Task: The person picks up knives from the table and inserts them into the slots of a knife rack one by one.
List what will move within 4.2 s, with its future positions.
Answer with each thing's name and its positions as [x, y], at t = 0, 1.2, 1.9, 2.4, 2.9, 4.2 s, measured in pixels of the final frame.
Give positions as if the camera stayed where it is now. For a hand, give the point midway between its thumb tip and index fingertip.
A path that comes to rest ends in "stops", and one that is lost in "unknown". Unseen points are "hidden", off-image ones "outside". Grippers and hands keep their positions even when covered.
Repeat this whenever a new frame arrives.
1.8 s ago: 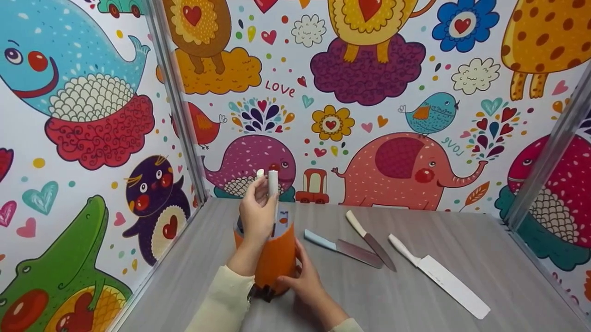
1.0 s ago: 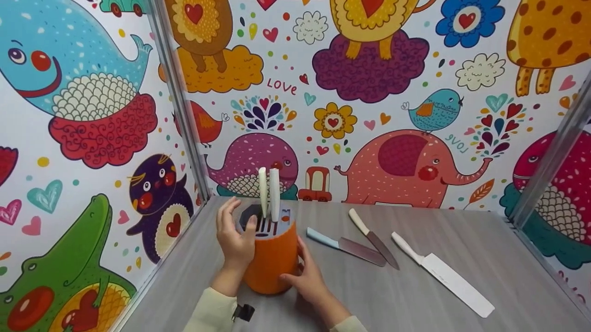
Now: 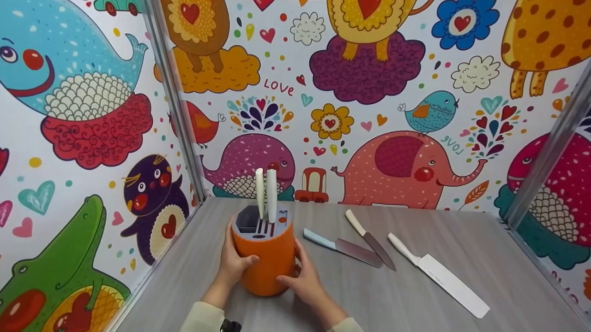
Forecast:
right hand: [284, 256] [321, 248] [384, 241] [389, 246] [396, 253] [398, 244]

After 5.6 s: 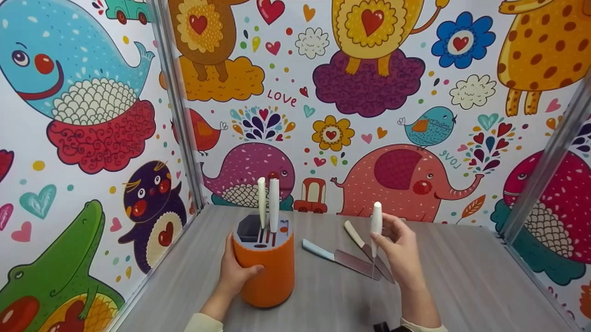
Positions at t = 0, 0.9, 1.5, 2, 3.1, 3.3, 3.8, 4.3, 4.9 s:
white cleaver knife: [375, 247] [337, 261] [312, 276] [297, 282] [288, 283] [288, 283] [280, 278] [284, 275] [271, 255]
left hand: [252, 246] [238, 238] [273, 248] [291, 256] [291, 258] [288, 257] [276, 251] [279, 249] [265, 225]
right hand: [374, 227] [335, 236] [307, 250] [288, 262] [282, 264] [283, 264] [302, 253] [292, 265] [287, 266]

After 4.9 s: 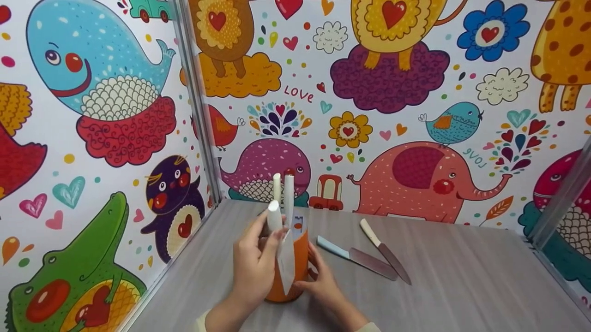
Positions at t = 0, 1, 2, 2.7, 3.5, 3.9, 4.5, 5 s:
white cleaver knife: [284, 251] [273, 215] [272, 190] [276, 187] [281, 194] [283, 199] [286, 207] [287, 211]
left hand: [279, 221] [258, 186] [257, 153] [267, 149] [276, 161] [280, 170] [284, 183] [286, 191]

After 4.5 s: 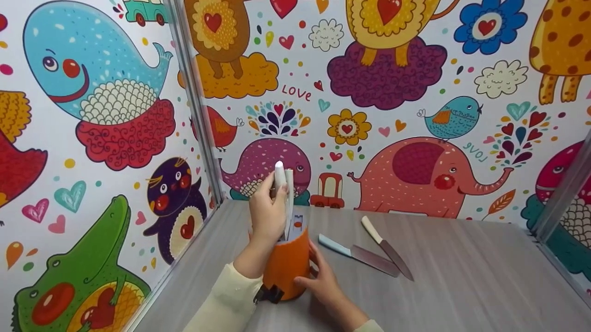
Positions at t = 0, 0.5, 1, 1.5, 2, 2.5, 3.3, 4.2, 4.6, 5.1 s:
left hand: [282, 182] [284, 190] [285, 197] [287, 203] [287, 207] [288, 207] [259, 228] [266, 239] stops
right hand: [300, 258] [300, 258] [300, 258] [300, 258] [299, 258] [299, 259] [299, 258] [308, 254] [326, 249] [329, 258]

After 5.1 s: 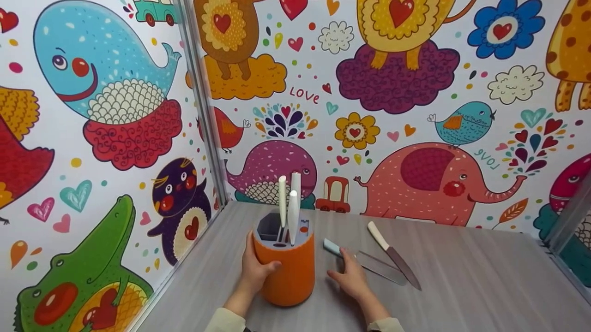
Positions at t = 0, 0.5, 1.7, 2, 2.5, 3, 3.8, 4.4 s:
blue-handled knife: [365, 261] [369, 266] [360, 281] [355, 275] [349, 265] [338, 258] [307, 274] [303, 277]
left hand: [271, 243] [271, 244] [271, 244] [272, 244] [272, 244] [268, 239] [280, 241] [307, 252]
right hand: [334, 264] [343, 271] [334, 274] [333, 266] [337, 252] [333, 247] [302, 262] [297, 264]

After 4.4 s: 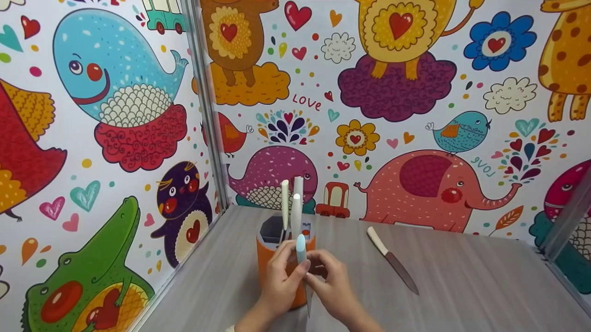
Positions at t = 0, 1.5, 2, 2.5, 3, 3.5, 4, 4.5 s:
blue-handled knife: [306, 277] [281, 261] [270, 248] [263, 230] [262, 212] [269, 206] [273, 202] [277, 192]
left hand: [309, 254] [277, 238] [260, 224] [249, 206] [250, 190] [263, 184] [270, 181] [279, 172]
right hand: [299, 266] [309, 257] stops

